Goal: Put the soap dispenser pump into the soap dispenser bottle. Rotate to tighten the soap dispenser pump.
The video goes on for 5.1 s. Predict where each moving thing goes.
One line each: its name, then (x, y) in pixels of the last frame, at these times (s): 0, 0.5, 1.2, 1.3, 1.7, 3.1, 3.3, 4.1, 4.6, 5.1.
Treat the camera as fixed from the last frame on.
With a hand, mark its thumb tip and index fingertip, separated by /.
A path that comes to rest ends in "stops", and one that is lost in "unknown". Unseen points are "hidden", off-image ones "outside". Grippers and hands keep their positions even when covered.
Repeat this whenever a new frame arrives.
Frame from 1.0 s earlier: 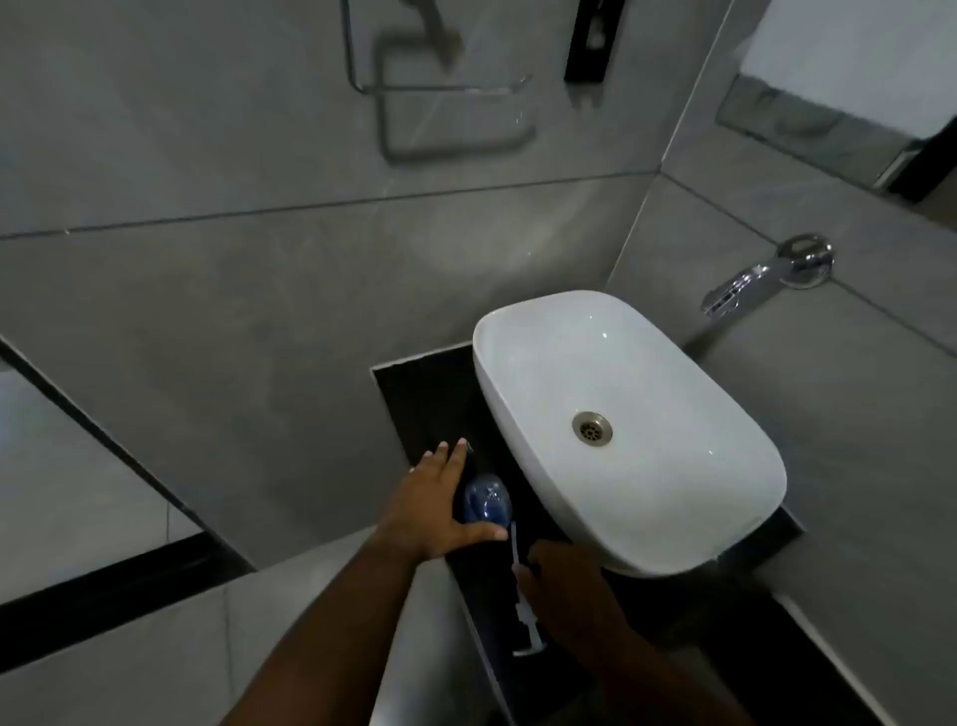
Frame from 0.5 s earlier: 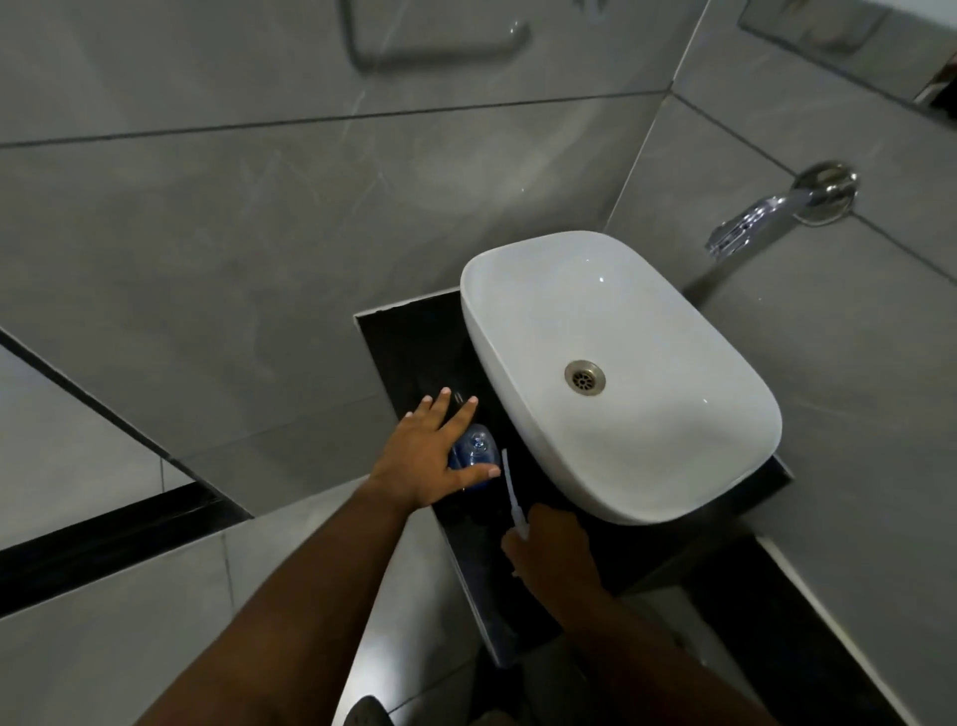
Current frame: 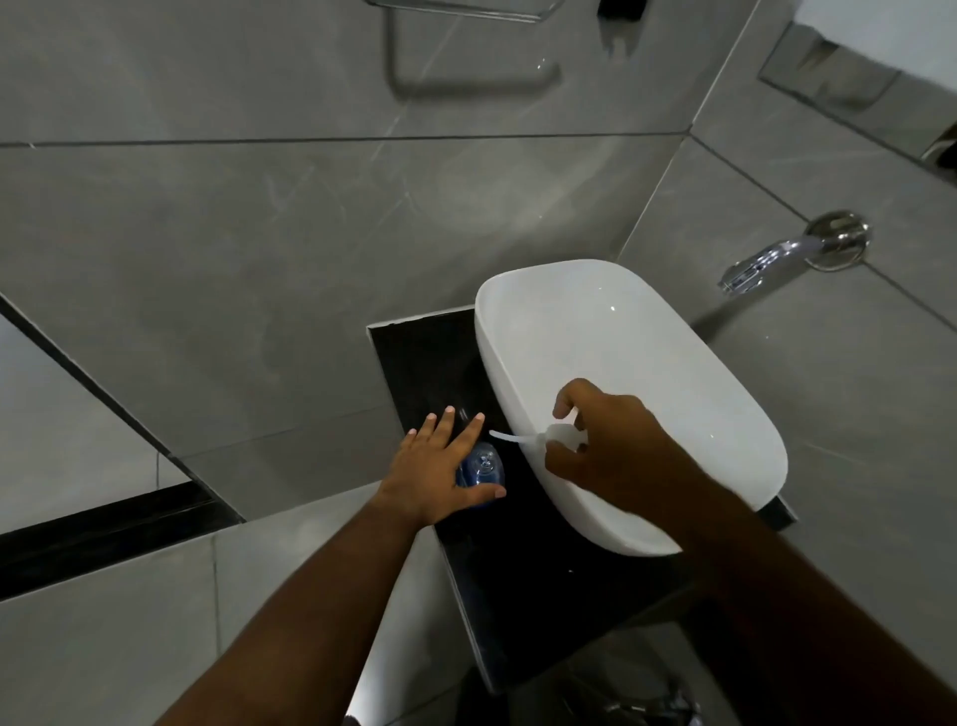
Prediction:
white soap dispenser pump: (546, 439) (516, 435) (489, 453) stops
right hand: (543, 450)/(558, 420) (507, 442)/(515, 415) (473, 474)/(478, 434) (474, 464)/(481, 441) (486, 462)/(488, 441) (485, 460)/(485, 444) (484, 460)/(500, 456) (481, 460)/(496, 448) (486, 466)/(479, 440) (486, 463)/(484, 436)

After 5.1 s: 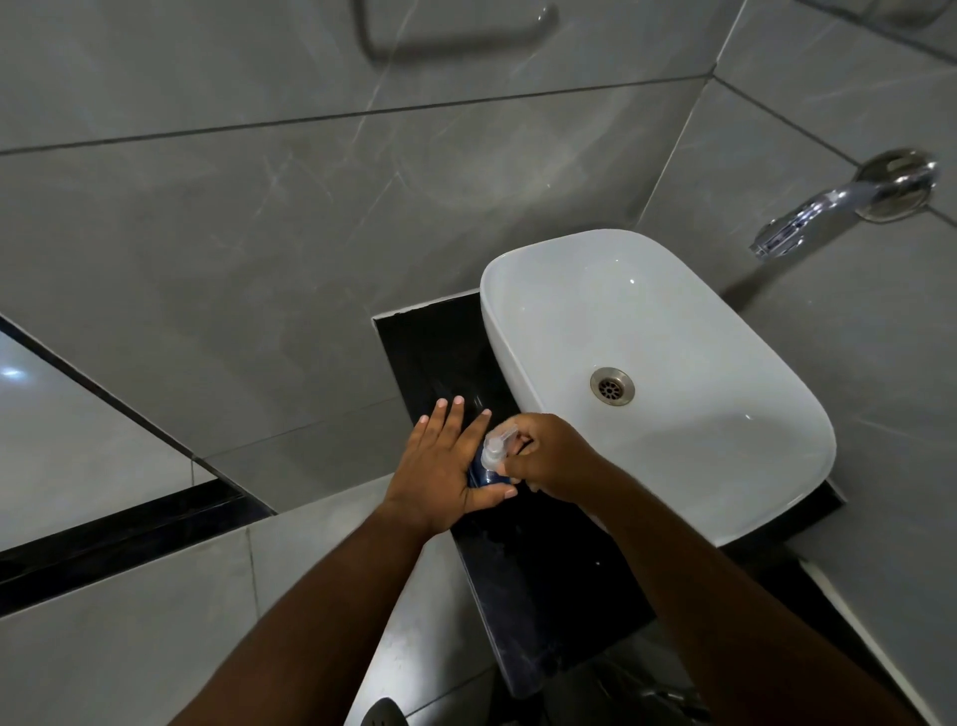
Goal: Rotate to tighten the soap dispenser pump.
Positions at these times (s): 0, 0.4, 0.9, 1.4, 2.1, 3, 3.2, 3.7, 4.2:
white soap dispenser pump: (495, 451) (496, 448) (487, 444) (475, 439) (481, 434) (470, 441) stops
left hand: (513, 484)/(486, 409) (512, 483)/(485, 409) (503, 479)/(476, 411) (487, 476)/(465, 405) (488, 474)/(462, 405) (488, 475)/(465, 405) (488, 474)/(463, 406) (490, 475)/(464, 410) (492, 485)/(456, 399)
right hand: (496, 459)/(493, 431) (488, 461)/(486, 426) (477, 454)/(477, 438) (464, 454)/(465, 435) (453, 431)/(497, 448) (458, 445)/(459, 412) (464, 458)/(462, 421) (468, 451)/(468, 424) (474, 450)/(484, 399)

